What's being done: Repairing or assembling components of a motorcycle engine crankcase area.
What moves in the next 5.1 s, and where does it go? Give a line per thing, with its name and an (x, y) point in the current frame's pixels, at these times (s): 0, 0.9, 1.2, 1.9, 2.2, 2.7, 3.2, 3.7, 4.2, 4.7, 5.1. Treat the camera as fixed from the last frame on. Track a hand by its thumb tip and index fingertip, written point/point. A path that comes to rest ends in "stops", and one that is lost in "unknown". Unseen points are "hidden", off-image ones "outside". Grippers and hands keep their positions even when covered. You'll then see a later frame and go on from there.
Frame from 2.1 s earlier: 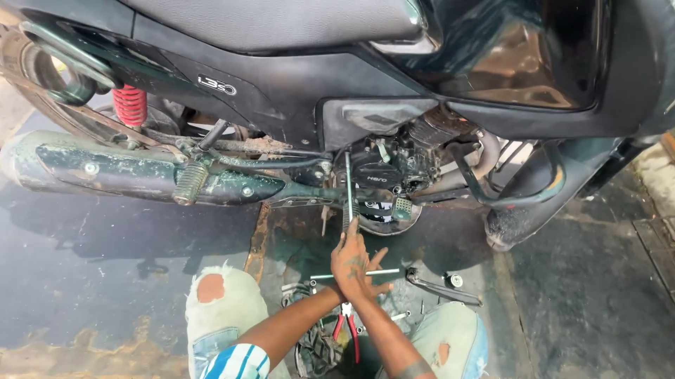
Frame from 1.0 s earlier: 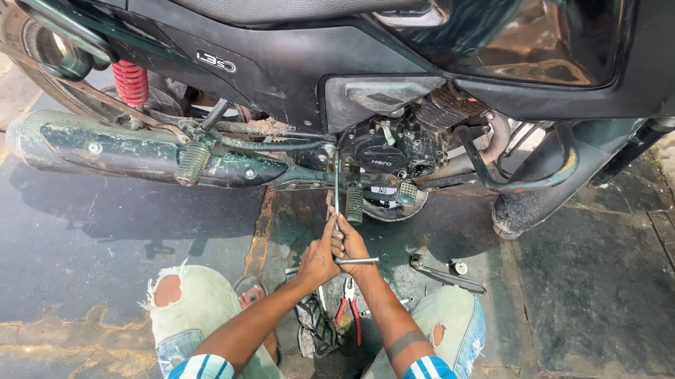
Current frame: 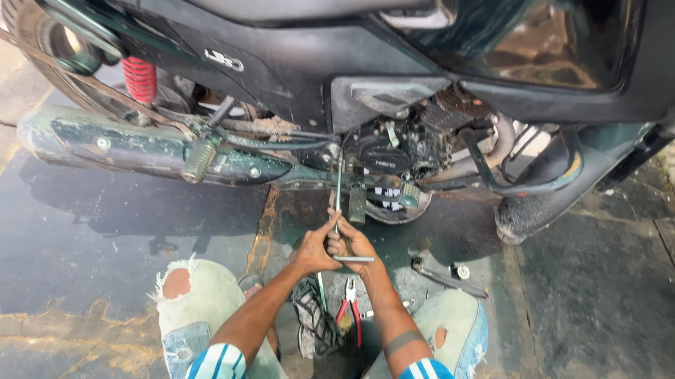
metal T-handle socket wrench: (339, 206) (340, 210) (344, 213) (343, 225) (345, 224) (346, 225) (346, 225) (346, 220) (345, 252) (352, 233) (360, 229)
left hand: (341, 260)/(339, 207) (356, 262)/(334, 213) (380, 260)/(369, 260) (336, 289)/(338, 231) (334, 282)/(342, 224) (328, 272)/(348, 227) (329, 276)/(342, 225) (341, 271)/(340, 216) (379, 291)/(366, 249) (341, 255)/(342, 250) (361, 241)/(362, 237)
right hand: (341, 220)/(329, 209) (333, 220)/(331, 212) (338, 229)/(350, 215) (342, 235)/(337, 224) (346, 231)/(341, 227) (350, 231)/(341, 218) (351, 231)/(341, 219) (344, 236)/(340, 226) (335, 231)/(335, 224) (346, 247)/(353, 238) (364, 240)/(359, 238)

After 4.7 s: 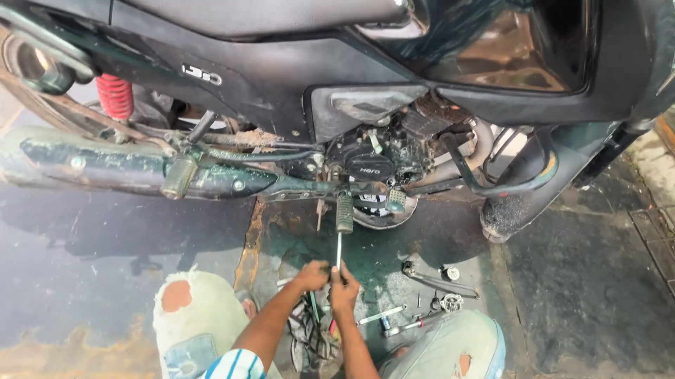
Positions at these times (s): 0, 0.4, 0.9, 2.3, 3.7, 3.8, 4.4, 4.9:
metal T-handle socket wrench: (339, 253) (346, 248) (347, 246) (355, 230) (367, 250) (370, 249) (371, 257) (382, 260)
left hand: (330, 276)/(331, 270) (348, 261)/(349, 256) (366, 282)/(348, 249) (354, 259)/(348, 251) (366, 311)/(373, 249) (364, 301)/(371, 249) (365, 295)/(376, 264) (390, 305)/(388, 288)
right hand: (335, 269)/(340, 258) (351, 259)/(346, 257) (354, 251)/(349, 255) (359, 251)/(363, 239) (375, 258)/(363, 248) (380, 262)/(367, 255) (418, 267)/(411, 289) (391, 278)/(392, 295)

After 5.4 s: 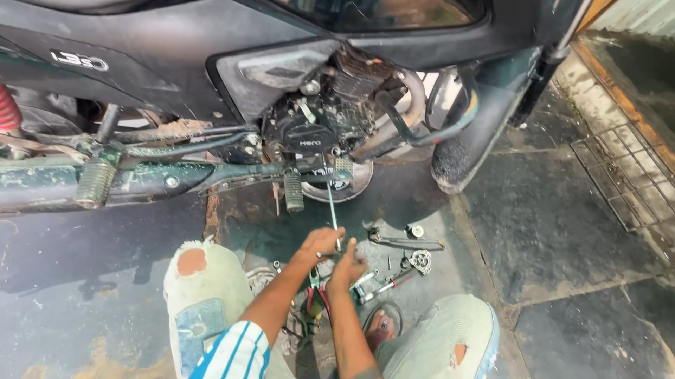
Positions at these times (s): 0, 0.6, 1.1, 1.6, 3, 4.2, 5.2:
metal T-handle socket wrench: (333, 214) (333, 216) (350, 216) (352, 214) (355, 218) (361, 219) (362, 204)
left hand: (343, 247)/(340, 241) (334, 231)/(343, 228) (356, 230)/(359, 221) (340, 271)/(363, 217) (358, 266)/(349, 224) (365, 253)/(363, 248) (365, 183)/(364, 176)
right hand: (349, 240)/(350, 246) (334, 246)/(337, 234) (355, 232)/(348, 228) (359, 226)/(352, 232) (356, 227)/(352, 229) (354, 243)/(367, 216) (412, 231)/(364, 212)

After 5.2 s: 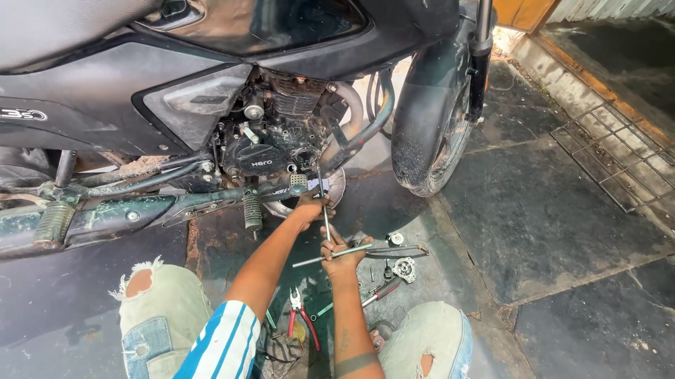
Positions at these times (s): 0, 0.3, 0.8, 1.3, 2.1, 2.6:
metal T-handle socket wrench: (326, 218) (333, 218) (336, 216) (328, 212) (341, 218) (344, 223)
left hand: (328, 197)/(328, 190) (334, 213)/(328, 202) (346, 268)/(340, 243) (345, 262)/(336, 251) (363, 271)/(362, 268) (364, 275)/(372, 260)
right hand: (377, 239)/(327, 226) (369, 245)/(335, 231) (398, 222)/(390, 230) (342, 259)/(362, 255) (349, 267)/(355, 260) (376, 249)/(353, 276)

